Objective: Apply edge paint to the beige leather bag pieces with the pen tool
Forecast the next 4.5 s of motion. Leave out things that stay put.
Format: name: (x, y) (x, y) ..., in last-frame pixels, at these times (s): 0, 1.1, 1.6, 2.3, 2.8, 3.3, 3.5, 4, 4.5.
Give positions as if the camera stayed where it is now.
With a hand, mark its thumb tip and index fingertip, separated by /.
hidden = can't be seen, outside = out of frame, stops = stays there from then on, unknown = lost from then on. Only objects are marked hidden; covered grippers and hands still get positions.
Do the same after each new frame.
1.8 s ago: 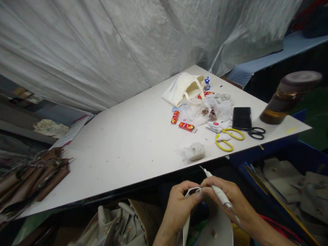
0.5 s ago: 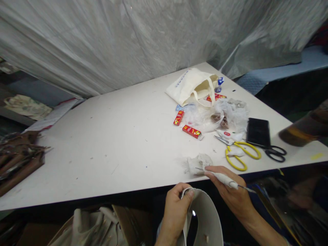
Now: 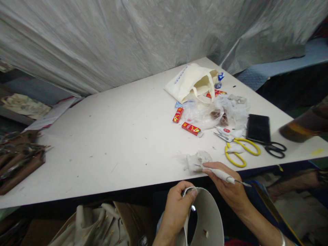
white edge-paint pen tool: (222, 175) (233, 185) (230, 181) (222, 175) (226, 179) (220, 180) (219, 181) (234, 214) (249, 245)
beige leather bag piece: (203, 217) (209, 227) (206, 224) (196, 218) (197, 221) (199, 224) (199, 224) (196, 232) outside
left hand: (196, 191)/(196, 194) (200, 199)/(199, 200) (197, 198)/(194, 199) (189, 186)/(186, 187) (190, 187)/(186, 187) (192, 189)/(188, 190) (190, 188)/(186, 189) (185, 191)/(182, 192) (112, 228)/(108, 218)
right hand: (207, 172)/(204, 169) (216, 186)/(215, 193) (214, 180)/(209, 185) (207, 171)/(204, 170) (209, 179)/(206, 182) (205, 180)/(202, 183) (204, 184)/(202, 187) (210, 206)/(202, 197) (218, 224)/(214, 217)

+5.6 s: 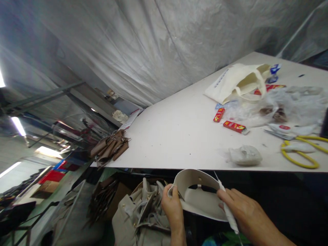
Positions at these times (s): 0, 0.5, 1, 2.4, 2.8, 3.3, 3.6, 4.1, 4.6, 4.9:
white edge-paint pen tool: (228, 210) (234, 212) (241, 210) (290, 179) (275, 163) (269, 162) (269, 161) (283, 172) (283, 173) (290, 185)
beige leather bag piece: (199, 195) (201, 197) (208, 225) (209, 202) (234, 200) (236, 196) (237, 197) (246, 206) (255, 210) (250, 204)
left hand: (175, 185)/(174, 186) (175, 189)/(172, 189) (162, 217)/(152, 204) (210, 177)/(208, 180) (233, 182)/(232, 185) (233, 179)/(233, 181) (235, 179)/(234, 180) (247, 187)/(246, 187) (251, 190)/(250, 191) (244, 186)/(243, 188)
right hand: (229, 202)/(218, 199) (225, 208)/(221, 205) (224, 205)/(225, 203) (260, 165)/(260, 163) (254, 157)/(253, 158) (250, 156)/(248, 157) (250, 155)/(248, 157) (262, 168)/(259, 179) (263, 171)/(265, 185) (266, 176)/(262, 187)

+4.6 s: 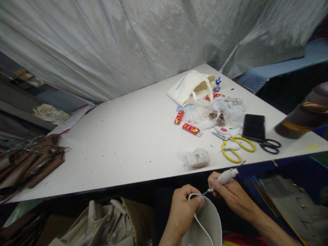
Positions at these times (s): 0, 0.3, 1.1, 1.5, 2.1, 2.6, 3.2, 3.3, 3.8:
white edge-paint pen tool: (224, 178) (229, 189) (212, 169) (216, 176) (214, 180) (221, 215) (206, 204) (203, 207) (221, 225)
beige leather bag piece: (205, 223) (201, 216) (187, 216) (189, 223) (193, 228) (191, 229) outside outside outside
left hand: (202, 200)/(202, 201) (197, 197)/(196, 198) (188, 191)/(185, 193) (189, 194)/(187, 195) (193, 196)/(190, 196) (192, 194)/(188, 195) (186, 199)/(185, 199) (187, 201)/(187, 200) (200, 217)/(197, 212)
right hand: (211, 179)/(212, 192) (213, 184)/(211, 194) (200, 165)/(198, 164) (202, 177)/(201, 186) (200, 182)/(202, 192) (201, 206)/(205, 212) (189, 209)/(193, 198) (186, 214)/(193, 201) (197, 231)/(207, 215)

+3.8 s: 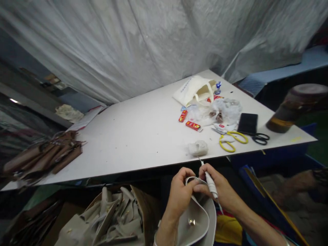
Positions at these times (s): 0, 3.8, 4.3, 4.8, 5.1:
white edge-paint pen tool: (211, 184) (203, 216) (213, 220) (209, 233) (207, 225)
beige leather bag piece: hidden (163, 235) (176, 245) outside outside
right hand: (193, 186)/(201, 180) (186, 226)/(189, 211) (188, 230)/(191, 219) (188, 237)/(192, 233) (187, 231)/(191, 227)

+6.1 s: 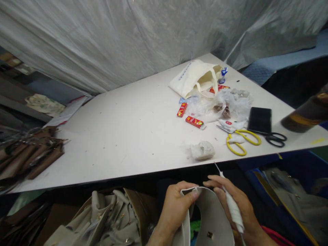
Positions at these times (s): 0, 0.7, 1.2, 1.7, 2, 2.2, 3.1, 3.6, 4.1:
white edge-paint pen tool: (233, 206) (226, 162) (220, 162) (228, 166) (228, 167) (227, 170) (229, 163) (223, 161) (222, 163)
beige leather bag piece: (206, 219) (205, 200) (205, 201) (208, 208) (210, 210) (211, 212) (211, 207) (205, 201) (206, 203)
left hand: (200, 194)/(199, 191) (195, 183)/(194, 185) (193, 184)/(193, 184) (196, 187)/(196, 186) (199, 187)/(199, 186) (200, 189)/(200, 187) (199, 184)/(197, 185) (192, 173)/(188, 175) (192, 176)/(187, 173)
right hand: (215, 190)/(209, 180) (209, 158)/(208, 157) (206, 158)/(204, 157) (209, 159)/(207, 159) (213, 168)/(211, 176) (212, 171)/(211, 180) (214, 161)/(211, 170) (208, 156)/(205, 158) (206, 158)/(205, 158)

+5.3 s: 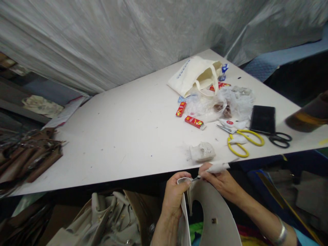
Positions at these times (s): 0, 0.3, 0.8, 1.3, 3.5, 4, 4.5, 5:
white edge-paint pen tool: (215, 169) (237, 203) (252, 213) outside outside (210, 207) (237, 190) (227, 168)
beige leather bag piece: (209, 214) (210, 219) (181, 243) (154, 245) outside (193, 242) (168, 217) (195, 210)
left hand: (193, 182)/(189, 177) (192, 184)/(187, 178) (153, 202)/(146, 193) (102, 244)/(89, 240) unknown
right hand: (201, 173)/(201, 179) (211, 195)/(204, 191) (227, 191)/(224, 189) outside/(210, 234) (196, 242)/(207, 237) (196, 200)/(201, 203) (217, 178)/(210, 170) (210, 163)/(207, 161)

